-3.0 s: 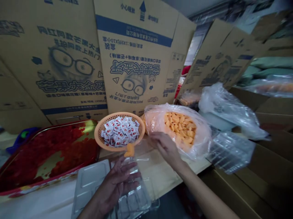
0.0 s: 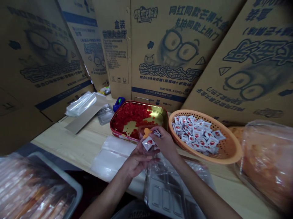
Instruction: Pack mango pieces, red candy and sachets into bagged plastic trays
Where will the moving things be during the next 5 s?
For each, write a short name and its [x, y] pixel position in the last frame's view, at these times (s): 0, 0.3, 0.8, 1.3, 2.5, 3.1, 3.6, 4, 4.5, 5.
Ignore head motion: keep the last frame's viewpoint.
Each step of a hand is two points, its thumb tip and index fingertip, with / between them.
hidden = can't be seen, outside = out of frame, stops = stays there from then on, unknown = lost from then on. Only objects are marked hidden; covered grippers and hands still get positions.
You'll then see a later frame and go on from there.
clear plastic compartment tray: [153, 149] [151, 149] [150, 149] [146, 148] [118, 137] [118, 137] [117, 138] [111, 136] stops
orange mango piece: [146, 132] [142, 132] [142, 132] [138, 131] [108, 127] [108, 128] [109, 128] [100, 127] [104, 127] [101, 127]
orange mango piece: hidden [150, 132] [150, 132] [146, 131] [114, 125] [114, 125] [115, 125] [106, 124] stops
white and red sachet: [148, 143] [144, 141] [143, 142] [140, 142] [110, 137] [110, 137] [111, 136] [104, 135] [107, 136] [105, 136]
white and red sachet: [157, 133] [164, 131] [154, 143] [150, 143] [121, 132] [121, 132] [121, 131] [113, 130] [117, 130] [115, 131]
bunch of orange-red gummy candies: hidden hidden hidden hidden hidden [127, 141] [114, 148] [114, 143] [113, 148] [115, 144]
left hand: [152, 159]/[148, 136] [147, 157]/[143, 135] [147, 157]/[142, 134] [142, 157]/[139, 135] [112, 146]/[110, 131] [113, 146]/[111, 132] [109, 138]/[111, 132] [102, 137]/[103, 131] [105, 138]/[106, 131] [102, 138]/[103, 131]
right hand: [150, 134]/[150, 132] [157, 130]/[156, 130] [156, 130]/[157, 132] [153, 137]/[148, 130] [152, 136]/[150, 136] [131, 140]/[127, 140] [113, 144]/[110, 144] [133, 158]/[133, 158] [113, 142]/[110, 144] [150, 138]/[149, 138]

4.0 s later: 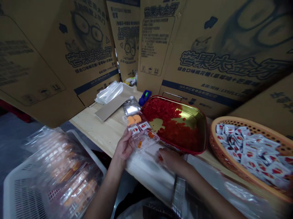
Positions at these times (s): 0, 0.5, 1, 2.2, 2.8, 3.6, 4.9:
clear plastic compartment tray: [141, 132] [144, 132] [141, 131] [141, 132] [152, 139] [156, 142] [173, 155]
clear plastic tray lid: hidden hidden hidden hidden [193, 192] [196, 191] [175, 154]
orange mango piece: [130, 120] [135, 121] [131, 121] [132, 122] [143, 126] [148, 128] [166, 132]
orange mango piece: [137, 119] [141, 120] [138, 119] [139, 120] [150, 125] [155, 127] [177, 133]
white and red sachet: [134, 130] [138, 131] [135, 131] [135, 132] [145, 137] [149, 140] [164, 148]
white and red sachet: [144, 126] [148, 127] [145, 127] [146, 128] [157, 134] [162, 138] [183, 152]
bunch of orange-red gummy candies: [145, 140] [143, 146] [145, 141] [140, 147] [156, 150] [160, 154] [176, 174]
left hand: [132, 131]/[133, 124] [135, 133]/[136, 126] [132, 132]/[132, 124] [134, 134]/[134, 125] [142, 138]/[144, 129] [147, 141]/[148, 132] [160, 147]/[164, 137]
right hand: [161, 160]/[160, 160] [146, 140]/[143, 141] [181, 142]/[180, 142] [149, 139]/[147, 141] [200, 163]/[198, 156] [206, 162]/[200, 157] [179, 141]/[177, 139]

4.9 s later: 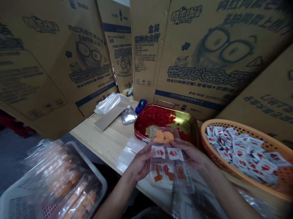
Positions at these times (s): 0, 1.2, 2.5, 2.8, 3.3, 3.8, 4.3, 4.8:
clear plastic compartment tray: [167, 158] [226, 177] [250, 135] [247, 129] [233, 138] [210, 152] [179, 187] outside
clear plastic tray lid: [168, 156] [228, 176] [257, 134] [255, 129] [238, 138] [213, 151] [179, 187] outside
clear plastic bag: [136, 159] [168, 156] [193, 173] [198, 179] [194, 185] [203, 187] [181, 196] outside
orange mango piece: [159, 136] [227, 146] [275, 122] [272, 116] [248, 120] [210, 128] [176, 161] hidden
orange mango piece: [168, 137] [245, 157] outside [292, 128] [270, 132] [230, 135] [191, 166] hidden
white and red sachet: [158, 152] [215, 161] [239, 121] [231, 117] [217, 129] [195, 145] [167, 185] hidden
white and red sachet: [175, 154] [243, 182] [259, 145] [249, 141] [241, 150] [221, 159] [189, 193] hidden
bunch of orange-red gummy candies: [169, 175] [215, 191] [222, 142] [214, 137] [205, 149] [201, 171] [173, 210] hidden
left hand: [154, 150]/[158, 142] [154, 148]/[154, 148] [187, 166]/[173, 163] [190, 170]/[176, 165] [186, 162]/[176, 163] [188, 165]/[181, 157] [173, 169]/[167, 155] outside/[125, 205]
right hand: [170, 144]/[169, 143] [241, 167]/[242, 163] [278, 136]/[276, 132] [278, 132]/[276, 126] [256, 139]/[253, 132] [228, 147]/[223, 137] [197, 164]/[188, 150] outside/[134, 179]

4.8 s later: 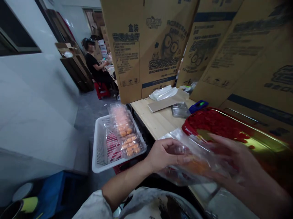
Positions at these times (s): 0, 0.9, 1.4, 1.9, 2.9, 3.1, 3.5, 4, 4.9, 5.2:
clear plastic compartment tray: [190, 163] [127, 138] [128, 143] hidden hidden hidden hidden hidden hidden hidden
clear plastic tray lid: [190, 162] [127, 138] [128, 143] hidden hidden hidden hidden hidden hidden hidden
clear plastic bag: [192, 162] [127, 138] [128, 143] hidden hidden hidden hidden hidden hidden hidden
left hand: [195, 162]/[189, 152] [127, 136]/[127, 136] [126, 142]/[129, 135] [175, 164]/[186, 166] outside outside unknown
right hand: [206, 167]/[205, 140] [136, 142]/[134, 143] [139, 154]/[138, 142] outside outside outside unknown

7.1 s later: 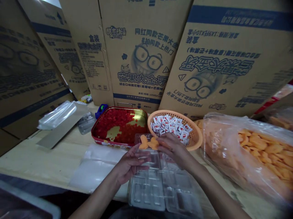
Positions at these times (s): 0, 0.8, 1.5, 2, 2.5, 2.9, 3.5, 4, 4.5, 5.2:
clear plastic compartment tray: [149, 163] [136, 162] [101, 145] [99, 144] [97, 144] [96, 145] [97, 144] [97, 144] [95, 145] [98, 145]
orange mango piece: [144, 142] [129, 148] [90, 139] [87, 137] [87, 136] [87, 136] [86, 137] [87, 136] [83, 137] [88, 136]
orange mango piece: [153, 144] [134, 149] [96, 135] [94, 132] [94, 132] [93, 132] [93, 133] [94, 132] [90, 133] [95, 133]
bunch of orange-red gummy candies: hidden hidden hidden [109, 141] [99, 146] [90, 151] [101, 149] [101, 149] [98, 149] [96, 154]
left hand: [144, 161]/[141, 145] [126, 165]/[127, 148] [92, 152]/[90, 141] [91, 149]/[88, 139] [91, 148]/[88, 138] [90, 148]/[88, 138] [90, 149]/[88, 139] [90, 149]/[87, 139] [86, 149]/[84, 141] [90, 147]/[89, 138]
right hand: [159, 147]/[155, 141] [130, 146]/[125, 148] [131, 140]/[129, 140] [111, 139]/[112, 139] [99, 145]/[98, 146] [95, 151]/[90, 155] [110, 142]/[109, 142] [112, 146]/[112, 147] [116, 126]/[113, 126] [100, 147]/[99, 150]

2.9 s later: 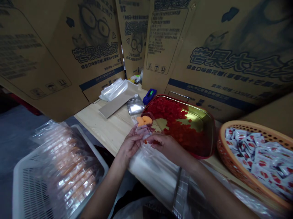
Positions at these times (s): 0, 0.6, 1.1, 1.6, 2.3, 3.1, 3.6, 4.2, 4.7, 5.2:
clear plastic compartment tray: [148, 134] [149, 134] [149, 134] [146, 133] [151, 136] [188, 156] [210, 167] [208, 168] [204, 168] [197, 173]
orange mango piece: [141, 121] [140, 122] [140, 122] [136, 121] [142, 122] [180, 135] [200, 141] [200, 141] [198, 143] [191, 145]
orange mango piece: [147, 120] [147, 120] [147, 120] [143, 119] [149, 121] [190, 136] [213, 144] [214, 145] [211, 147] [205, 150]
bunch of orange-red gummy candies: [146, 142] [153, 141] [153, 141] [149, 140] [148, 144] [191, 171] [215, 182] [215, 184] [209, 185] [202, 189]
red gummy candy: hidden hidden hidden hidden [155, 143] [190, 165] [212, 175] [213, 176] [207, 178] [200, 182]
white and red sachet: hidden hidden hidden hidden hidden hidden [251, 150] [198, 158] [194, 159] [188, 162]
left hand: [144, 136]/[140, 123] [143, 136]/[139, 124] [143, 137]/[139, 124] [139, 135]/[135, 124] [144, 136]/[141, 124] [177, 152]/[175, 136] [198, 155]/[195, 143] [197, 155]/[191, 140] [192, 156]/[189, 142] [185, 159]/[183, 144]
right hand: [152, 144]/[146, 146] [166, 140]/[164, 139] [165, 144]/[164, 145] [166, 119]/[163, 117] [158, 143]/[156, 145] [248, 164]/[250, 167] [259, 151]/[255, 154] [253, 163]/[245, 156] unknown

